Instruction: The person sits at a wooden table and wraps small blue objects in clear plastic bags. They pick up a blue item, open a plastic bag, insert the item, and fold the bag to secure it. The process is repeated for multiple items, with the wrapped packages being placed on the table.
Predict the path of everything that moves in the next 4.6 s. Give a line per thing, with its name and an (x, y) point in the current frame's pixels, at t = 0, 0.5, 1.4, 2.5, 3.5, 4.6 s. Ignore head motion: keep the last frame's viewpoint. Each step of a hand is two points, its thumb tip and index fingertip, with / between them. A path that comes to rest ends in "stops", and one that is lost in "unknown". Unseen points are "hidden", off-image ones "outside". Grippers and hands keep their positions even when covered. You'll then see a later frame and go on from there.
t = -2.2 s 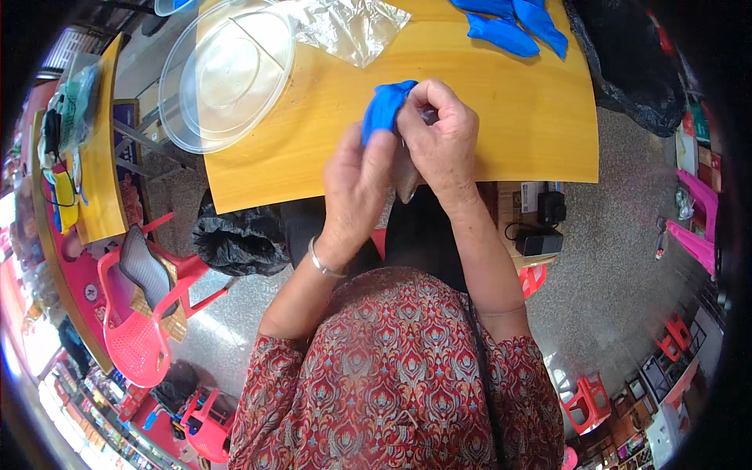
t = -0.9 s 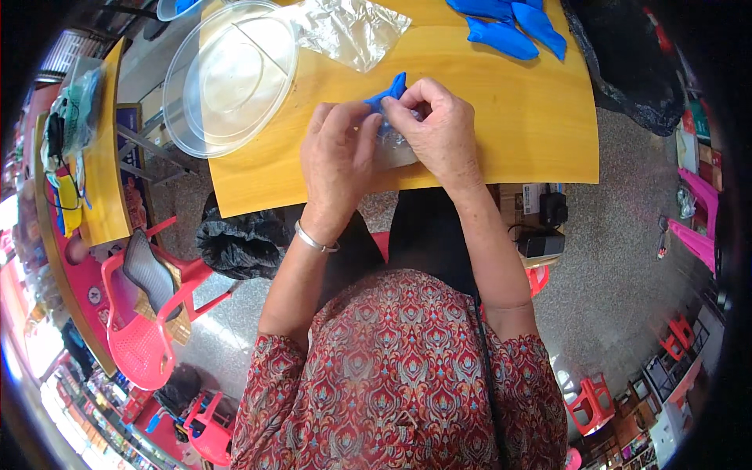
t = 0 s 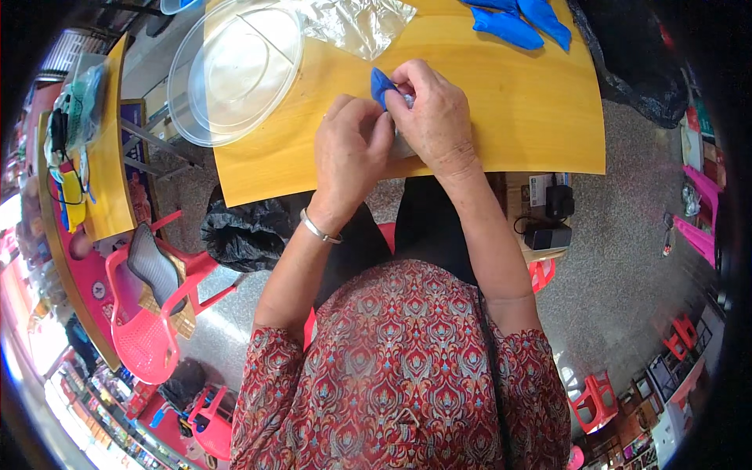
blue fabric pouch: (381, 87) (383, 89) (367, 101) (379, 88) (384, 108) (364, 117)
small clear plastic bag of filling: (401, 139) (397, 134) (392, 155) (404, 114) (414, 119) (386, 166)
left hand: (386, 121)/(378, 117) (374, 114)/(370, 112) (375, 129)/(370, 128) (379, 103)/(371, 102) (383, 116)/(385, 101) (358, 137)/(375, 115)
right hand: (389, 93)/(397, 78) (401, 125)/(403, 94) (378, 107)/(389, 100) (395, 107)/(400, 92) (399, 108)/(406, 90) (372, 160)/(374, 127)

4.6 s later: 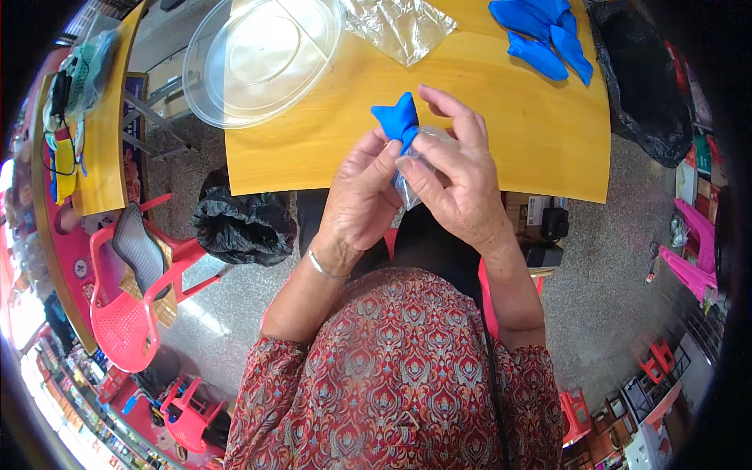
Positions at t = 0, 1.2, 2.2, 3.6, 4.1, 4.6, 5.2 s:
blue fabric pouch: (399, 122) (365, 137) (369, 136) (398, 158) (385, 158) (384, 157) (399, 164)
small clear plastic bag of filling: (415, 174) (384, 168) (394, 179) (415, 221) (407, 214) (407, 215) (418, 219)
left hand: (392, 141)/(409, 121) (354, 151)/(392, 113) (358, 157)/(398, 117) (396, 180)/(413, 162) (393, 186)/(406, 164) (381, 176)/(400, 156) (390, 181)/(421, 168)
right hand: (402, 166)/(409, 133) (397, 183)/(396, 160) (388, 192)/(384, 164) (416, 187)/(406, 160) (429, 200)/(411, 167) (412, 200)/(406, 183) (412, 173)/(422, 143)

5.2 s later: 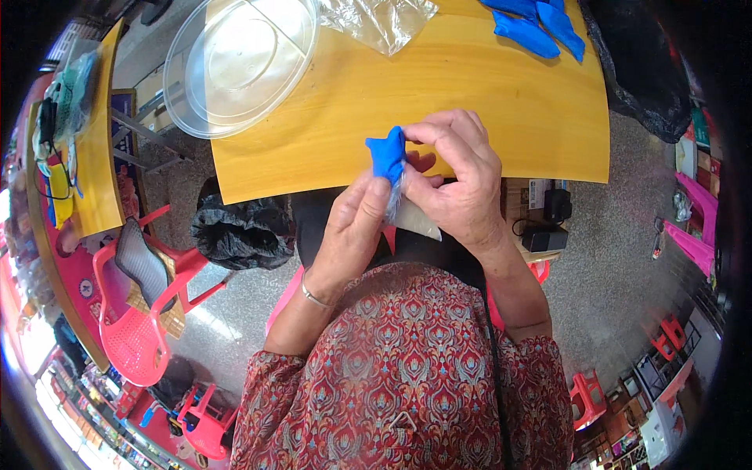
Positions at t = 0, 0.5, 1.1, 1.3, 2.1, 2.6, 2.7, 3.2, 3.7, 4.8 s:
blue fabric pouch: (388, 159) (383, 152) (386, 150) (377, 147) (372, 133) (369, 141) (369, 141) (360, 138) (369, 135) (357, 129)
small clear plastic bag of filling: (412, 214) (405, 208) (407, 209) (388, 195) (384, 166) (380, 173) (379, 172) (386, 151) (379, 165) (382, 140)
left hand: (379, 178)/(412, 160) (388, 174)/(388, 150) (386, 170)/(371, 142) (371, 158)/(367, 145) (369, 146)/(364, 134) (365, 150)/(363, 141) (361, 151)/(358, 141) (353, 159)/(344, 141) (348, 152)/(342, 143) (346, 139)/(347, 127)
right hand: (403, 166)/(409, 135) (405, 156)/(413, 143) (400, 157)/(407, 120) (394, 160)/(396, 133) (389, 150)/(393, 119) (397, 181)/(362, 152) (401, 172)/(366, 148) (402, 156)/(383, 134) (383, 161)/(353, 138) (386, 145)/(370, 120)

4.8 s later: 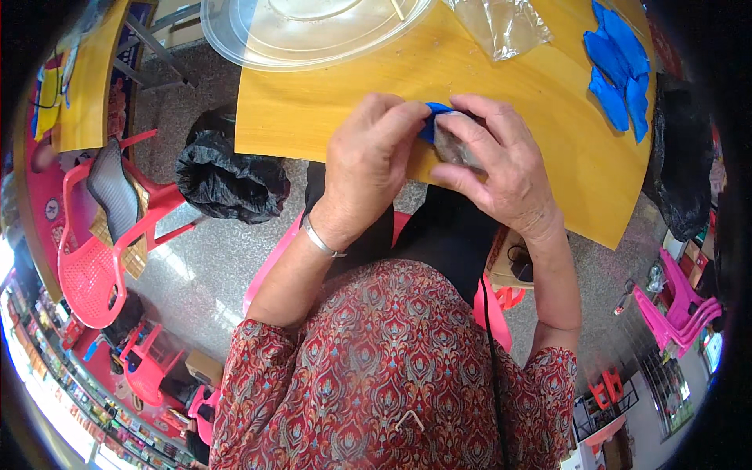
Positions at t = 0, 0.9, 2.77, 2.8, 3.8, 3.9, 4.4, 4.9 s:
blue fabric pouch: (432, 120) (442, 118) (452, 109) (452, 109) (455, 135) (454, 146) (445, 158) (438, 140)
small clear plastic bag of filling: (456, 143) (472, 130) (495, 158) (495, 159) (478, 176) (481, 182) (487, 190) (482, 176)
left hand: (414, 125)/(423, 113) (427, 125)/(433, 113) (446, 144)/(443, 107) (440, 137)/(439, 107) (431, 158)/(460, 144) (431, 162)/(460, 143) (410, 128)/(460, 117) (400, 128)/(451, 100)
right hand: (455, 148)/(455, 119) (473, 134)/(470, 115) (482, 140)/(480, 120) (480, 142)/(480, 123) (456, 195)/(475, 164) (460, 197)/(479, 177) (463, 209)/(475, 184) (450, 205)/(460, 154)

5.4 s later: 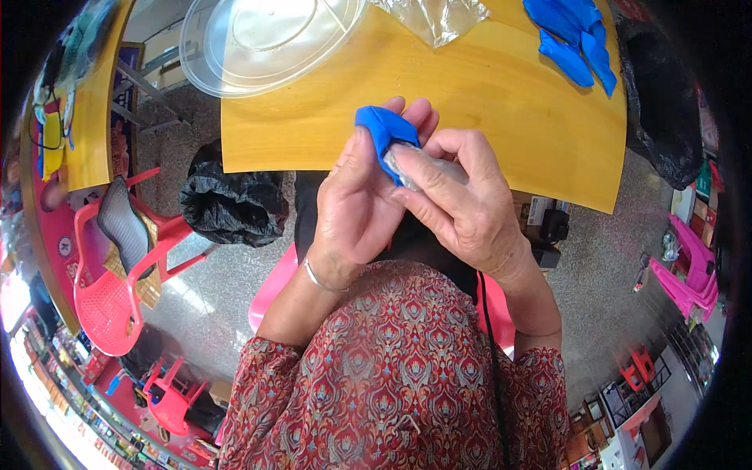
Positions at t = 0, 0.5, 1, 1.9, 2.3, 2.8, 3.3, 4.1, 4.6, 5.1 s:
blue fabric pouch: (384, 135) (406, 139) (420, 160) (432, 120) (426, 126) (407, 131) (373, 158) (389, 184) (396, 191) (397, 208)
small clear plastic bag of filling: (425, 168) (436, 171) (463, 172) (445, 159) (443, 154) (448, 143) (402, 193) (424, 210) (422, 231) (429, 228)
left hand: (351, 128)/(396, 100) (397, 151)/(415, 123) (423, 191)/(429, 158) (418, 160)/(409, 144) (411, 166)/(413, 165) (401, 134)/(413, 112) (355, 162)/(383, 136) (372, 196)/(407, 154) (391, 212)/(417, 180) (403, 239)/(418, 204)
right hand: (407, 195)/(404, 149) (422, 180)/(422, 128) (439, 166)/(442, 129) (435, 118)/(446, 124) (426, 121)/(439, 121) (413, 122)/(437, 96) (411, 231)/(401, 172) (407, 234)/(404, 193) (428, 237)/(415, 195) (424, 230)/(432, 186)

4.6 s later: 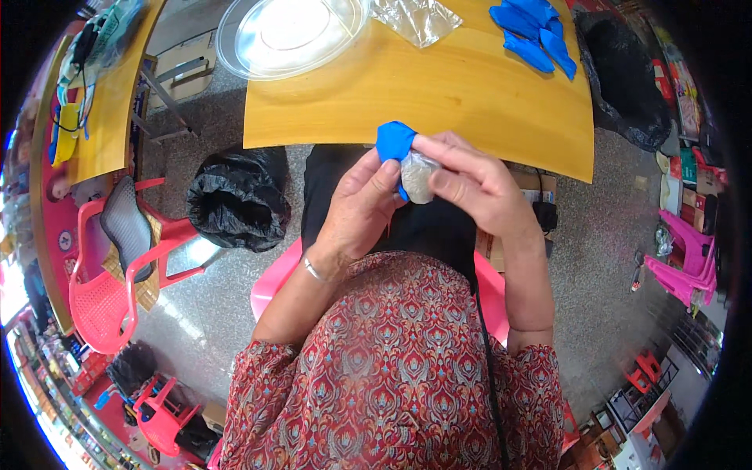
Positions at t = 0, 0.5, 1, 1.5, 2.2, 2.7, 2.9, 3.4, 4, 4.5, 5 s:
blue fabric pouch: (395, 145) (396, 160) (375, 146) (401, 167) (400, 144) (397, 135) (397, 140) (403, 148) (404, 136) (394, 136) (388, 138)
small clear plastic bag of filling: (418, 177) (424, 177) (398, 173) (427, 177) (423, 154) (413, 161) (409, 166) (409, 181) (410, 167) (400, 163) (391, 162)
left hand: (391, 161)/(411, 142) (402, 185)/(413, 163) (381, 163)/(393, 149) (409, 192)/(414, 162) (396, 154)/(388, 136) (386, 141)/(384, 124) (385, 147)/(386, 125) (399, 164)/(392, 137) (395, 142)/(393, 135) (394, 157)/(388, 140) (379, 146)/(373, 139)
right hand: (423, 178)/(410, 145) (420, 176)/(423, 137) (402, 189)/(405, 163) (423, 178)/(424, 142) (411, 147)/(421, 125) (429, 162)/(412, 113) (418, 163)/(409, 121) (418, 161)/(411, 136) (421, 169)/(411, 123) (409, 145)/(413, 129) (409, 151)/(405, 139)

